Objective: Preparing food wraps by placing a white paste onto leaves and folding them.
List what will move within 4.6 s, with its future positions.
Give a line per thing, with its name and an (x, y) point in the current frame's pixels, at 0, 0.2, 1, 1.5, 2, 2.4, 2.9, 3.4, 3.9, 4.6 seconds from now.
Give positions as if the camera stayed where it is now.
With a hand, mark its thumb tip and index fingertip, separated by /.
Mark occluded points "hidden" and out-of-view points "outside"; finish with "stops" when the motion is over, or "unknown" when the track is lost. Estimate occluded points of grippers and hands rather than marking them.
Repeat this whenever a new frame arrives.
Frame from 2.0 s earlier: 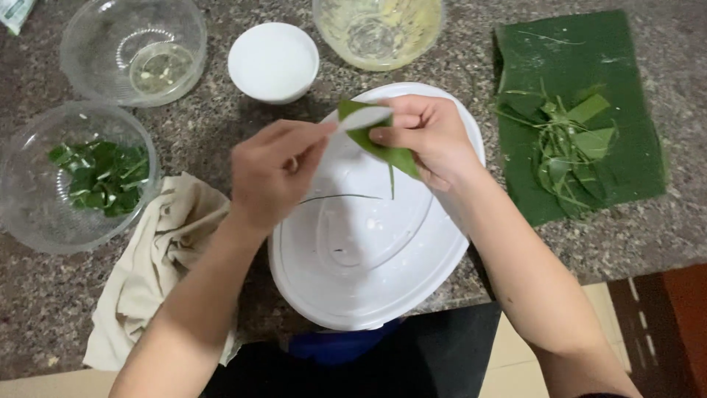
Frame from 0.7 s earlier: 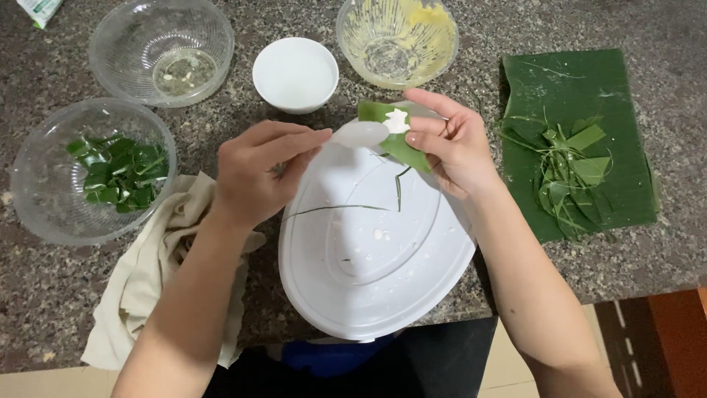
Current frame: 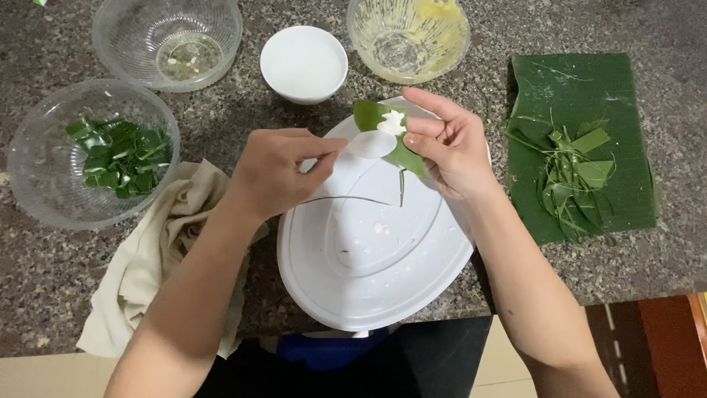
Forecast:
white plastic spoon: (353, 147) (354, 124) (354, 130) (355, 131) (360, 147) (356, 127) (363, 153) (361, 215) (354, 244) (362, 144)
green leaf wrap with white paste: (391, 133) (392, 138) (395, 139) (396, 140) (389, 131) (392, 137) (401, 124) (400, 120) (402, 121) (395, 137)
left hand: (329, 148)/(345, 140) (328, 135)/(341, 125) (330, 137)/(342, 128) (331, 138)/(342, 130) (340, 154)/(353, 148) (334, 134)/(345, 127) (336, 166)/(349, 155) (338, 212)/(350, 207) (332, 237)/(348, 231) (336, 152)/(342, 146)

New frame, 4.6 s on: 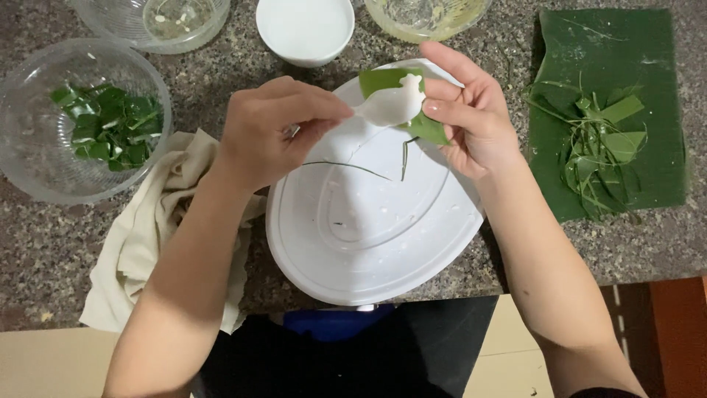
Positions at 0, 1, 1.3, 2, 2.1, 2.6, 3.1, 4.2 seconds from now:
white plastic spoon: (369, 109) (348, 198) stops
green leaf wrap with white paste: (407, 104) (387, 121) (377, 122) (379, 125) (381, 124) (384, 116) (382, 123) (375, 121)
left hand: (339, 119)/(346, 112) (366, 121)/(366, 104) (351, 109)/(354, 97) (366, 127)/(365, 115) (367, 129)/(366, 116) (376, 150)/(375, 124) (361, 150)/(380, 124) (374, 143)/(361, 127)
right hand: (430, 110)/(427, 48) (416, 122)/(416, 63) (412, 129)/(407, 73) (395, 151)/(396, 81) (395, 149)/(397, 82) (396, 132)/(403, 78) (392, 134)/(401, 74) (387, 138)/(397, 80)

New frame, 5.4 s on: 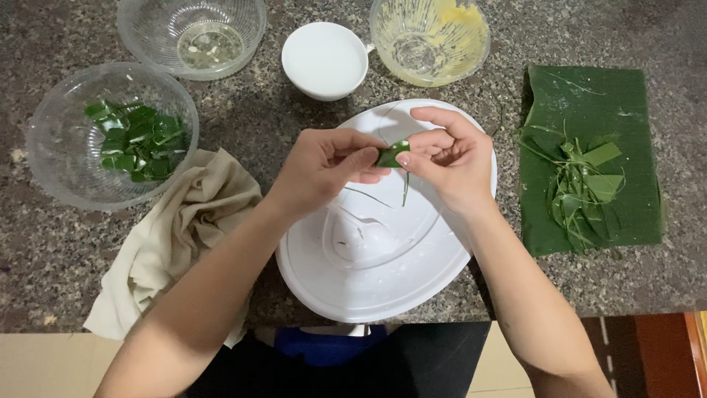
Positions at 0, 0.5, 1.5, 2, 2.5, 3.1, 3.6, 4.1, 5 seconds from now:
green leaf wrap with white paste: (391, 156) (392, 155) (402, 139) (399, 158) (398, 149) (411, 128) (388, 157) (382, 159) (382, 176)
thin green leaf strip: (360, 192) (360, 192) (362, 192) (392, 134) (396, 141) (402, 150) (387, 135) (380, 142) (390, 149)
left hand: (377, 154)/(386, 144) (385, 157)/(382, 152) (358, 193)/(346, 181) (386, 149)/(375, 151) (387, 155)/(395, 142) (390, 161)/(400, 162) (378, 146)/(370, 128) (374, 144)/(343, 129) (381, 153)/(359, 145)
right hand: (402, 159)/(418, 113) (402, 160)/(419, 116) (406, 147)/(427, 107) (399, 164)/(422, 110) (401, 156)/(411, 119) (410, 138)/(420, 123) (381, 167)/(392, 131) (379, 167)/(384, 140) (397, 145)/(394, 138)

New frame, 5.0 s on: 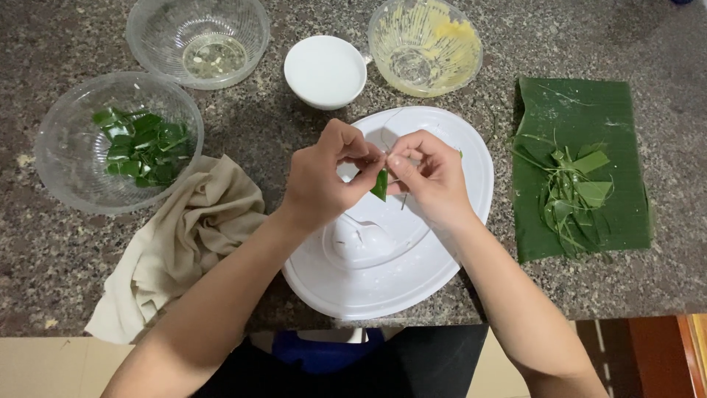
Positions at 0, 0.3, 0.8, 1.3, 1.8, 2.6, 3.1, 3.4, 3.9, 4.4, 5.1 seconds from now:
green leaf wrap with white paste: (380, 184) (378, 184) (377, 189) (378, 184) (377, 178) (376, 175) (376, 176) (380, 166) (376, 151) (382, 158) (382, 180)
thin green leaf strip: (388, 158) (397, 165) (393, 151) (395, 148) (396, 156) (412, 160) (411, 157) (418, 155) (422, 150) (412, 156) (407, 149)
left hand: (379, 162)/(358, 154) (378, 161)/(360, 155) (378, 156)/(367, 162) (372, 151)/(381, 148) (376, 150)/(382, 158) (379, 170)/(383, 154) (377, 155)/(378, 153) (380, 149)/(378, 153) (372, 144)/(371, 149) (377, 150)/(378, 155) (382, 163)/(384, 162)
right hand: (394, 155)/(391, 149) (413, 140)/(406, 160) (384, 173)/(420, 168) (385, 173)/(417, 169) (386, 168)/(419, 169) (381, 169)/(392, 146) (385, 166)/(396, 149) (401, 154)/(410, 150) (411, 148)/(418, 141) (431, 145)/(442, 137) (400, 165)/(425, 148)

